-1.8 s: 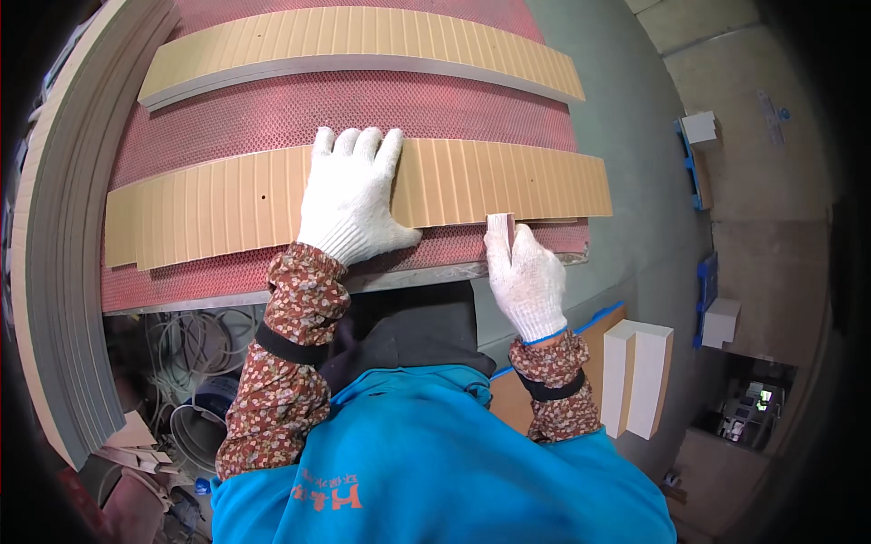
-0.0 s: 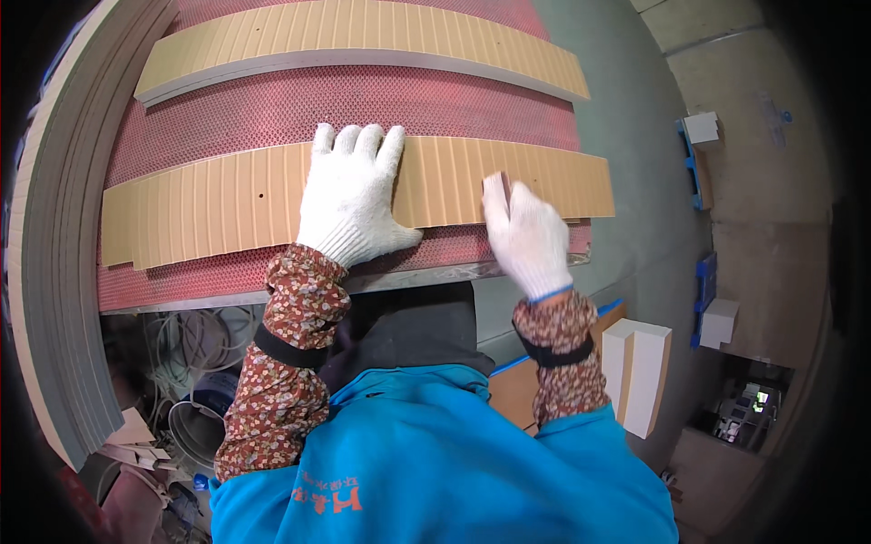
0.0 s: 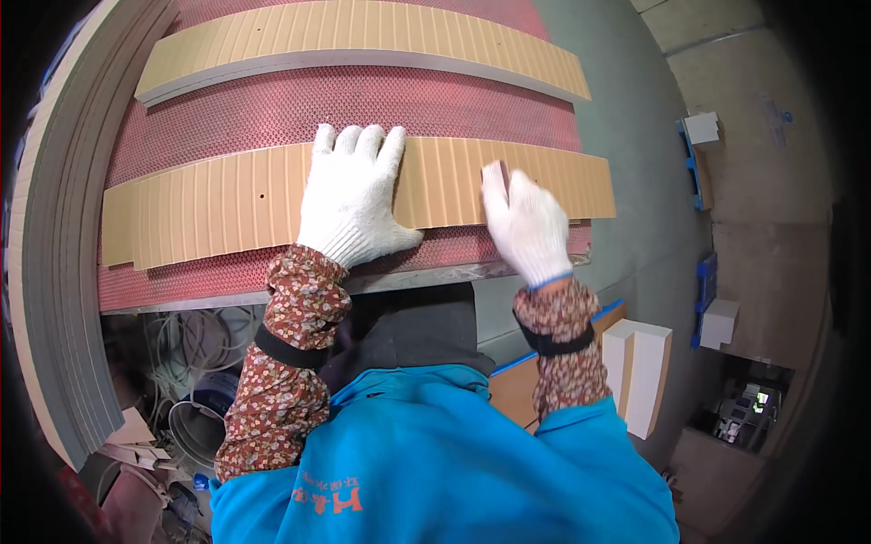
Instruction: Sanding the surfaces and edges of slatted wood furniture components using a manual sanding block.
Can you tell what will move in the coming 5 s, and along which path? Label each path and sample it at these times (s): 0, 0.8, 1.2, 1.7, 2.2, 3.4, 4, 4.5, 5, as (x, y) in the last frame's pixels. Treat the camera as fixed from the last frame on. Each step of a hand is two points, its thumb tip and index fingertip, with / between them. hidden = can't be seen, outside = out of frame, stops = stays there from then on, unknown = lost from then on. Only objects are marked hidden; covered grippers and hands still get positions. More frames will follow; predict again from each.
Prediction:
small folded sanding block: (497, 175) (518, 230) (514, 221) (500, 134) (507, 150) (508, 213) (524, 219) (511, 137) (516, 151)
right hand: (489, 173)/(504, 197) (504, 235)/(520, 246) (501, 224)/(519, 242) (498, 135)/(507, 159) (500, 148)/(511, 170) (493, 223)/(508, 228) (511, 223)/(528, 241) (509, 138)/(518, 163) (512, 152)/(522, 175)

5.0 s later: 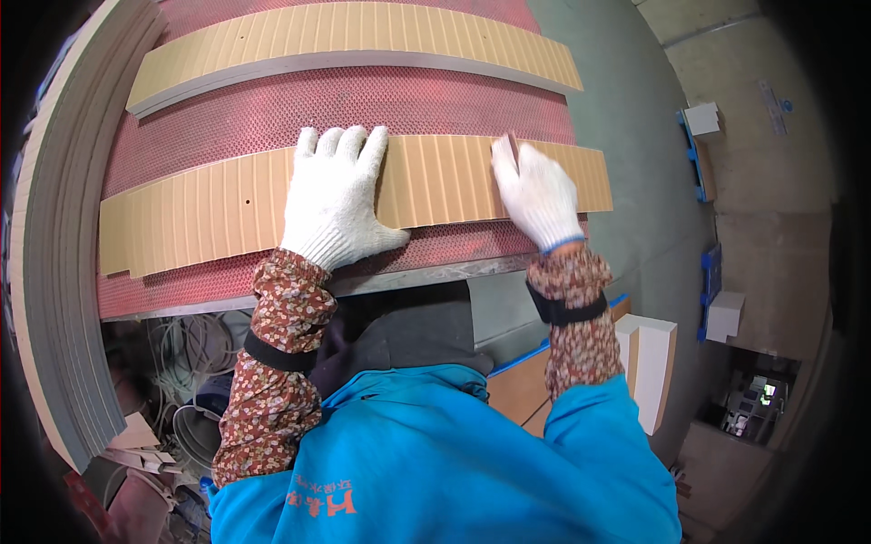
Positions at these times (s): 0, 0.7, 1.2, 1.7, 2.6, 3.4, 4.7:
small folded sanding block: (506, 146) (509, 145) (514, 203) (527, 222) (523, 193) (523, 197) (505, 240)
long tan slatted wood panel: (381, 182) (384, 182) (382, 182) (381, 183) (380, 183) (381, 184) (354, 181)
right hand: (501, 147)/(514, 170) (500, 146)/(515, 169) (506, 204)/(522, 226) (517, 225)/(534, 241) (514, 196)/(530, 215) (517, 196)/(530, 216) (498, 242)/(511, 255)

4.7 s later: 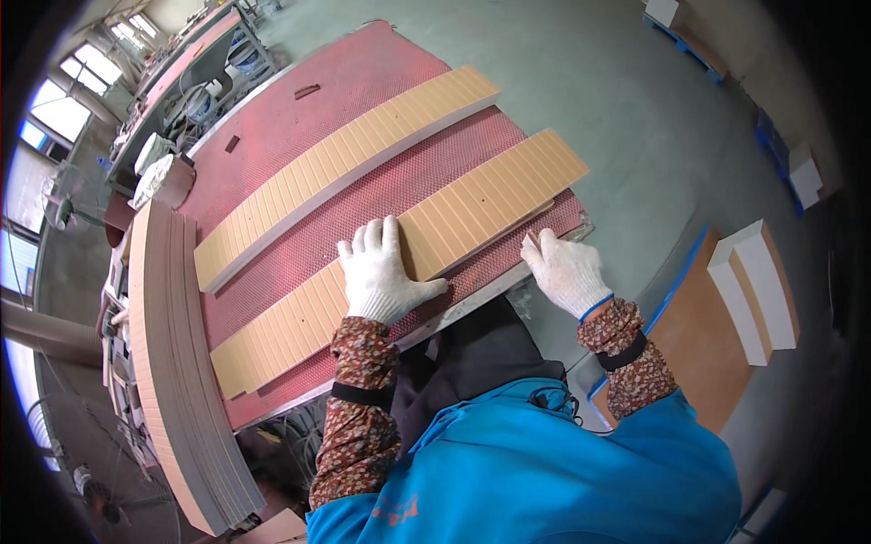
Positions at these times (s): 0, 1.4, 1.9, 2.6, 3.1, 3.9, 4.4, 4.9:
small folded sanding block: (532, 242) (530, 253) (516, 253) (498, 242) (475, 210) (493, 239) (454, 176) (522, 246)
long tan slatted wood panel: (385, 260) (380, 275) (378, 283) stops
left hand: (437, 284)/(386, 216) (458, 285)/(414, 209) (453, 278)/(411, 209) (461, 276)/(413, 213) stops
right hand: (526, 248)/(547, 252) (524, 262)/(545, 262) (504, 259)/(527, 258) (486, 247)/(513, 251) (468, 214)/(495, 217) (484, 240)/(509, 242) (449, 182)/(477, 186) (508, 251)/(534, 254)

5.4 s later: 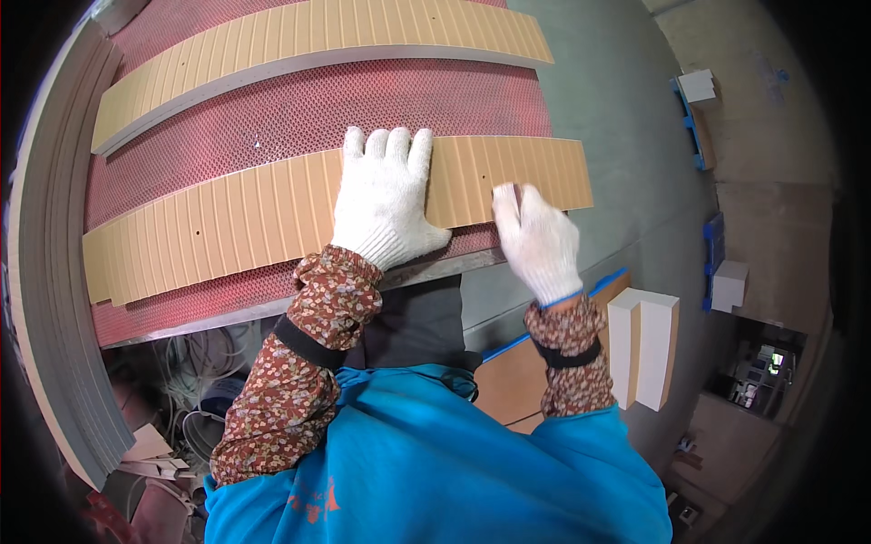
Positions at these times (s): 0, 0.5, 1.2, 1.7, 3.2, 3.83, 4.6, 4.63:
small folded sanding block: (508, 196) (494, 166) (494, 158) (491, 120) (500, 117) stops
right hand: (498, 191)/(514, 207) (492, 165)/(507, 184) (491, 158)/(507, 176) (485, 120)/(500, 138) (496, 118)/(507, 137) (496, 111)/(507, 129) stops

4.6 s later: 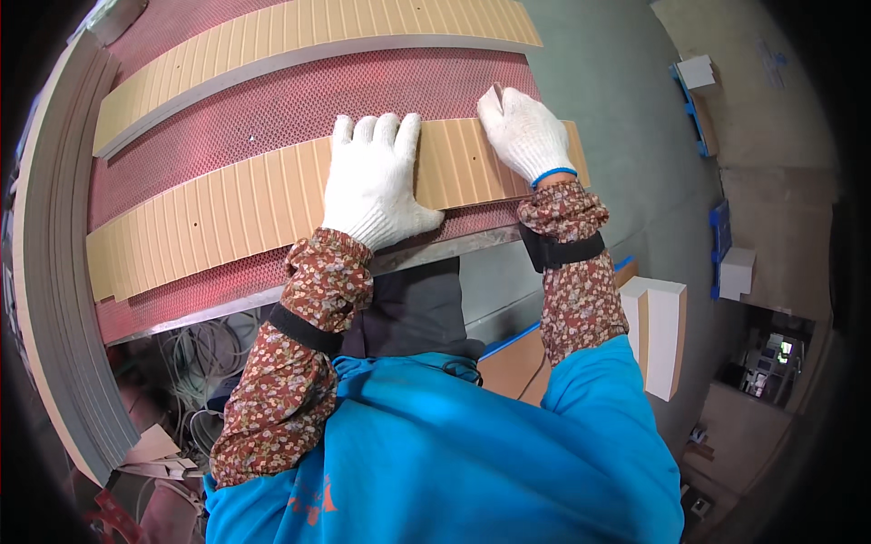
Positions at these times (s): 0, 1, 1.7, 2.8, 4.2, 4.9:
small folded sanding block: (491, 98) (495, 200) (493, 206) (491, 199) (486, 156) (482, 211)
long tan slatted wood panel: (327, 186) (268, 202) (271, 202) (275, 204) stops
left hand: (432, 209)/(411, 117) (373, 218)/(351, 125) (432, 203)/(407, 118) stops
right hand: (485, 96)/(499, 112) (475, 204)/(496, 215) (482, 207)/(502, 224) (479, 197)/(499, 214) (479, 157)/(498, 170) (471, 212)/(492, 223)

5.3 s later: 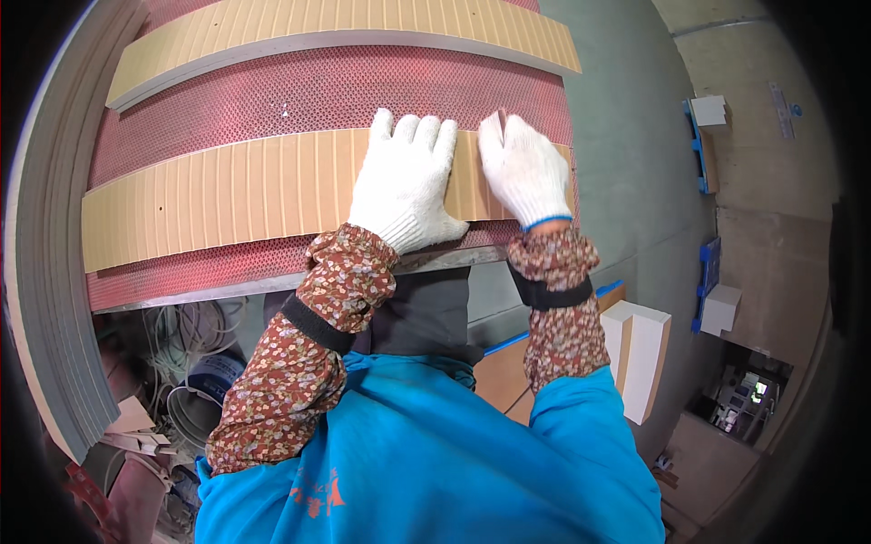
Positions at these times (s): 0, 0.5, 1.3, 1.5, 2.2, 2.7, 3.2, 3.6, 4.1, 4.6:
small folded sanding block: (494, 124) (500, 212) (500, 215) (494, 143) (514, 231) (525, 216) (516, 120) (524, 208) (517, 176) (518, 122)
right hand: (485, 128)/(501, 144) (490, 207)/(508, 226) (489, 212)/(506, 230) (486, 144)/(502, 164) (502, 230)/(518, 244) (515, 213)/(529, 232) (510, 120)/(518, 140) (512, 203)/(528, 221) (514, 173)/(526, 196) (513, 122)/(522, 142)

